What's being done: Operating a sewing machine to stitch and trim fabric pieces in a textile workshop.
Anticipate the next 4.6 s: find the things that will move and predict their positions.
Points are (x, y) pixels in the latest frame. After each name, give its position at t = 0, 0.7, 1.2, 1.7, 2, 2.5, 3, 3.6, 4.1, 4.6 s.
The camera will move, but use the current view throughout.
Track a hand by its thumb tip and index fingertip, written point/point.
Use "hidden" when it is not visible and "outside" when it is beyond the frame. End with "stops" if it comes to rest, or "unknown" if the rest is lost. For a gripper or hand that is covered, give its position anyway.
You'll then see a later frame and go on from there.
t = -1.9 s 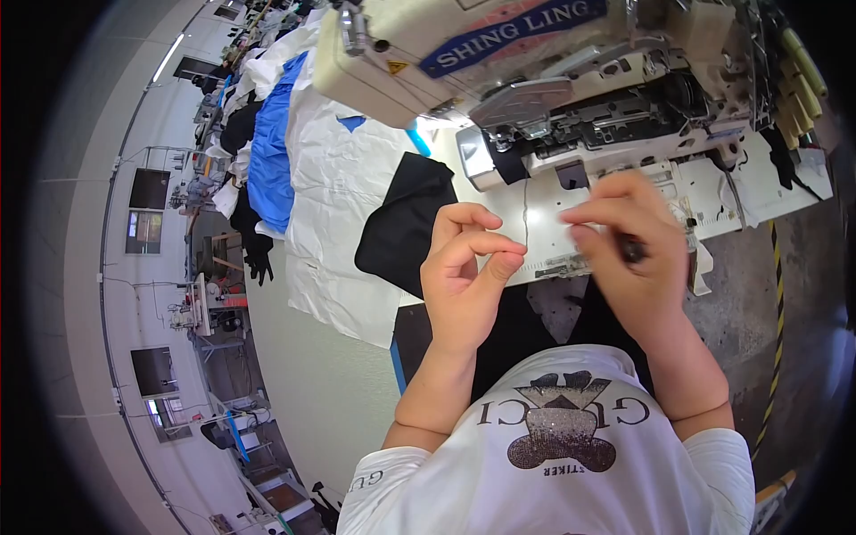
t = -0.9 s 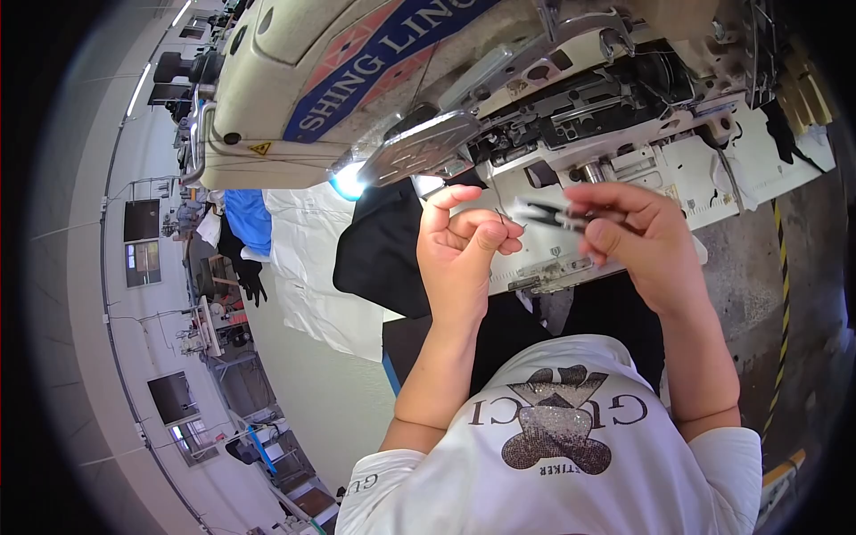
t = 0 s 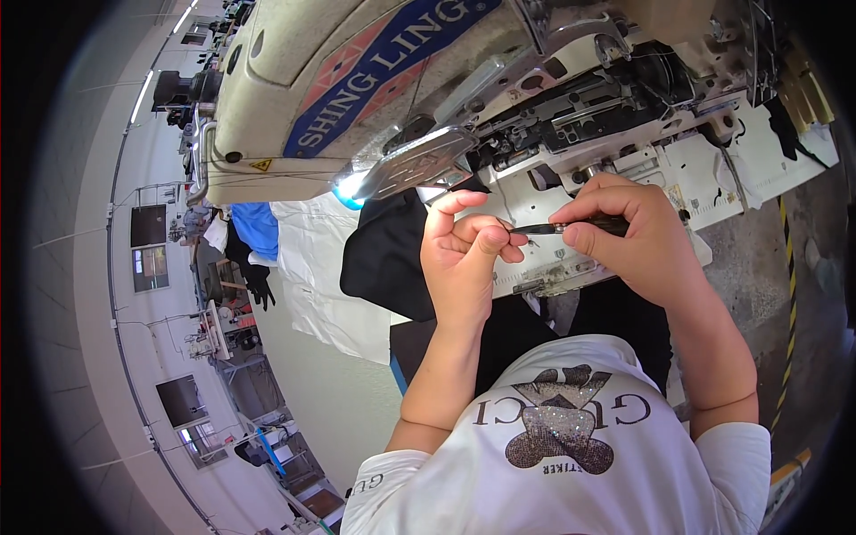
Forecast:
black thread snips: (567, 227) (552, 211) (550, 214) (546, 202) (524, 168) (509, 157) hidden hidden hidden hidden
black sewing thread: (508, 218) (500, 204) (497, 205) (498, 206) (505, 189) stops
left hand: (499, 225)/(476, 196) (486, 216)/(455, 181) (487, 214)/(452, 176) (467, 213)/(447, 183) (436, 227)/(428, 206) (435, 235)/(431, 216) stops
right hand: (573, 239)/(563, 223) (557, 221)/(548, 208) (556, 223)/(547, 209) (550, 207)/(545, 194) (529, 172)/(536, 169) (512, 155)/(523, 155) (511, 151)/(524, 155) (510, 149)/(520, 155) stops

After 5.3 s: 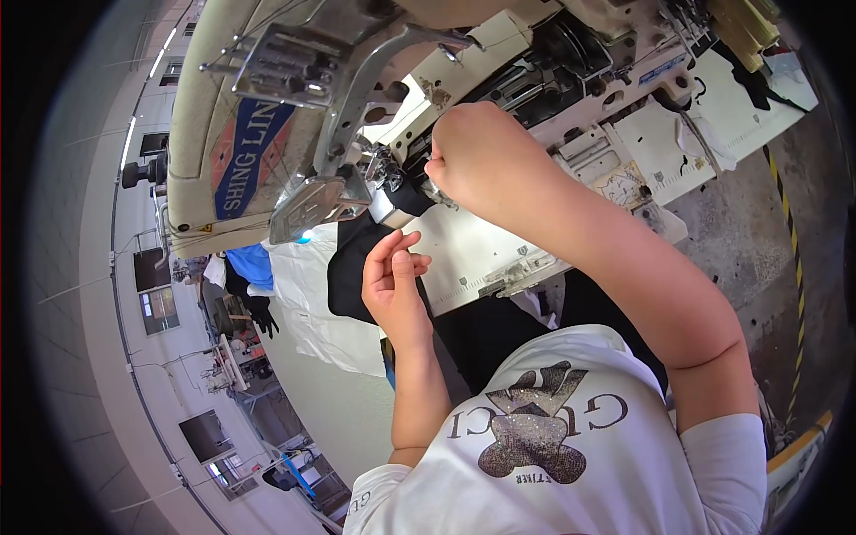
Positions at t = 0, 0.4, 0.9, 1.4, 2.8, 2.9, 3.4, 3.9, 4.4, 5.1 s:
black thread snips: hidden hidden hidden hidden hidden hidden hidden hidden (440, 180) (502, 208)
black sewing thread: (443, 199) hidden hidden hidden hidden hidden hidden hidden (424, 195) (432, 212)
left hand: (399, 249)/(397, 232) (409, 245)/(407, 227) (421, 238)/(417, 217) (424, 237)/(421, 216) (294, 250)/(313, 234) (298, 257)/(316, 238) (363, 236)/(379, 216) (410, 228)/(415, 206) (428, 223)/(415, 198) (417, 226)/(419, 222)
right hand: (438, 163)/(453, 166) (438, 165)/(458, 163) (435, 167)/(454, 163) (435, 165)/(455, 163) (449, 164)/(450, 165) (443, 163)/(449, 164) (445, 165)/(451, 165) (450, 172)/(470, 174) (452, 183)/(460, 172) (516, 211)/(505, 208)

